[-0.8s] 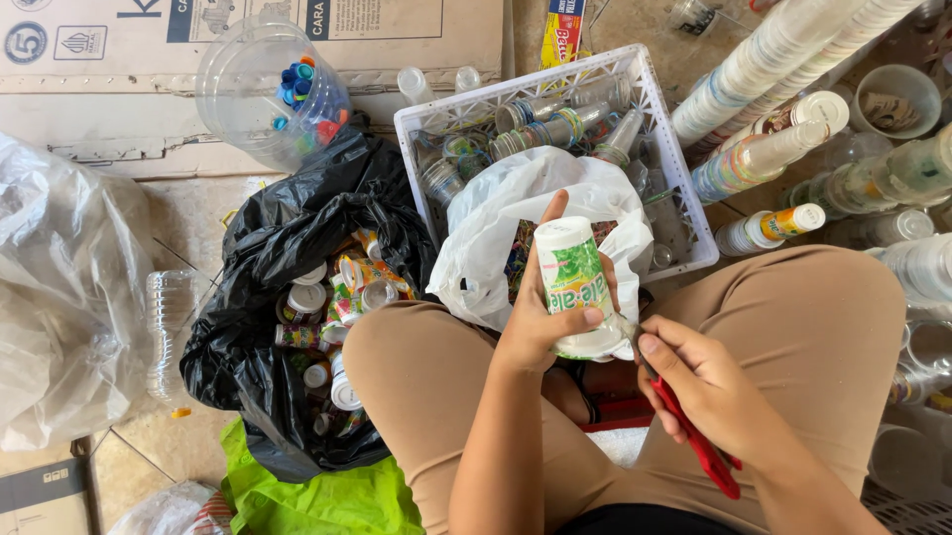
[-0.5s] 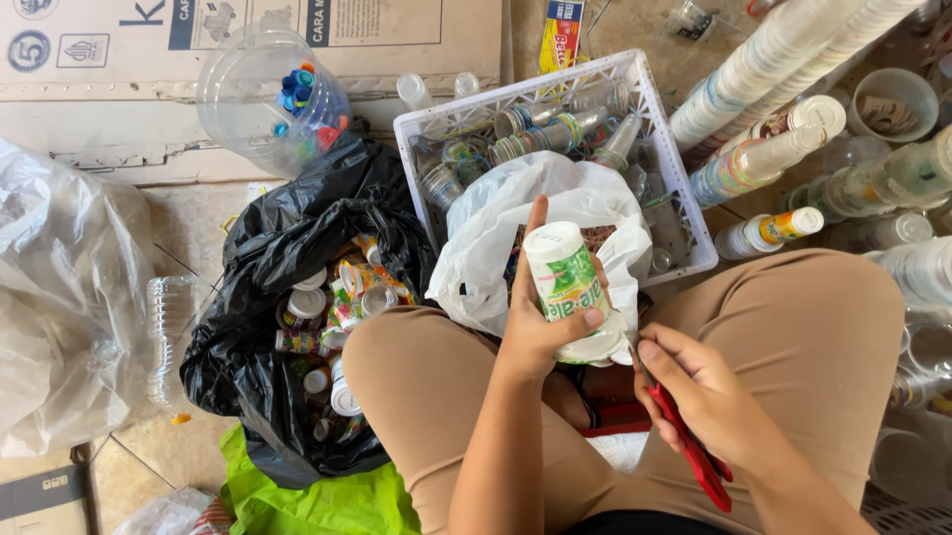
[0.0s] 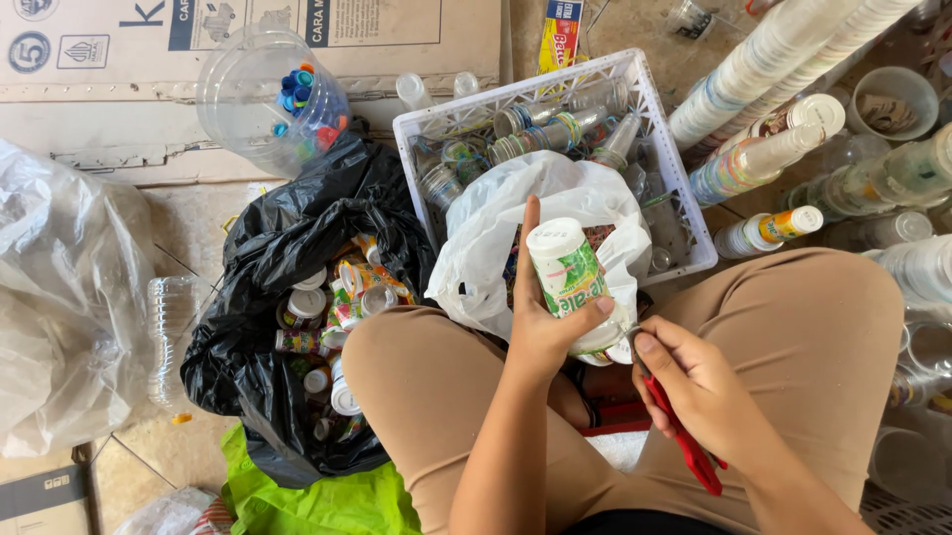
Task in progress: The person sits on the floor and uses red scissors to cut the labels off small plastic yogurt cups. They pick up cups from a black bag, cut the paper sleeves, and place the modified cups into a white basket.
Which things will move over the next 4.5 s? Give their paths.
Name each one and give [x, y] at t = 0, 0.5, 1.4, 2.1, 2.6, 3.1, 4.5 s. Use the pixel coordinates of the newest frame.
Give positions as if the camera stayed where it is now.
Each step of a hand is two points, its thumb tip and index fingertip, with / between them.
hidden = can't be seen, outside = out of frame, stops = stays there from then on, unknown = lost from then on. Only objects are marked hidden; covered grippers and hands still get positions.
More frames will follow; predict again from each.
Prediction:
white plastic cup with green label: [573, 282] [568, 274] [581, 269] [581, 265] stops
red-handled scissors: [672, 415] [666, 407] [673, 407] [674, 403] [666, 396] [675, 399] [682, 401]
left hand: [609, 309]/[538, 205] [604, 286]/[523, 210] [603, 283]/[564, 233] [608, 276]/[569, 234] [599, 271]/[554, 235] [613, 280]/[548, 220] [606, 277]/[536, 211]
right hand: [644, 341]/[630, 360] [637, 333]/[619, 350] [648, 318]/[633, 336] [650, 315]/[636, 338] [646, 309]/[633, 334] [649, 309]/[634, 334] [652, 308]/[641, 336]

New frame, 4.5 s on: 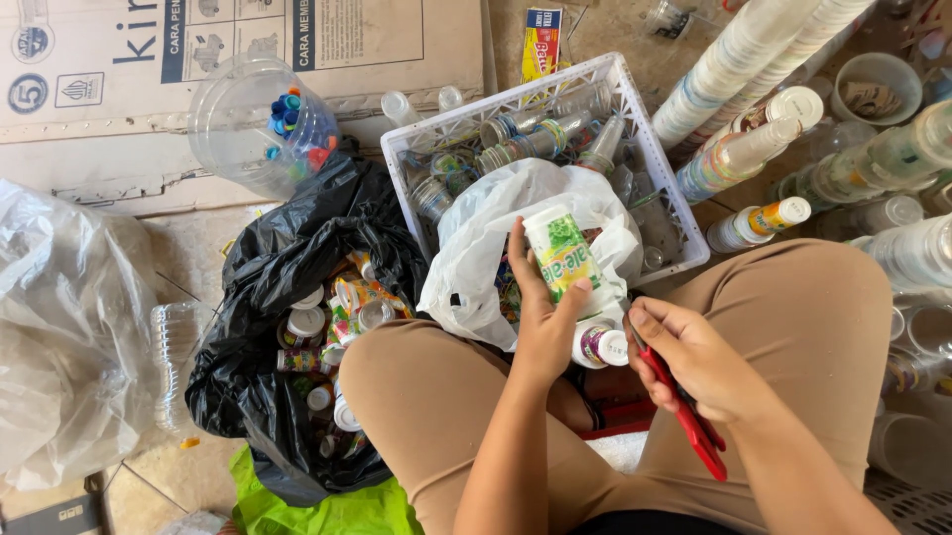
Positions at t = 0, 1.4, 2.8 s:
white plastic cup with green label: [567, 263] [585, 254] [552, 254]
red-handled scissors: [675, 397] [676, 381] [649, 367]
left hand: [590, 278]/[518, 216] [609, 273]/[534, 215] [569, 261]/[512, 210]
right hand: [641, 306]/[632, 334] [647, 293]/[636, 320] [618, 288]/[604, 312]

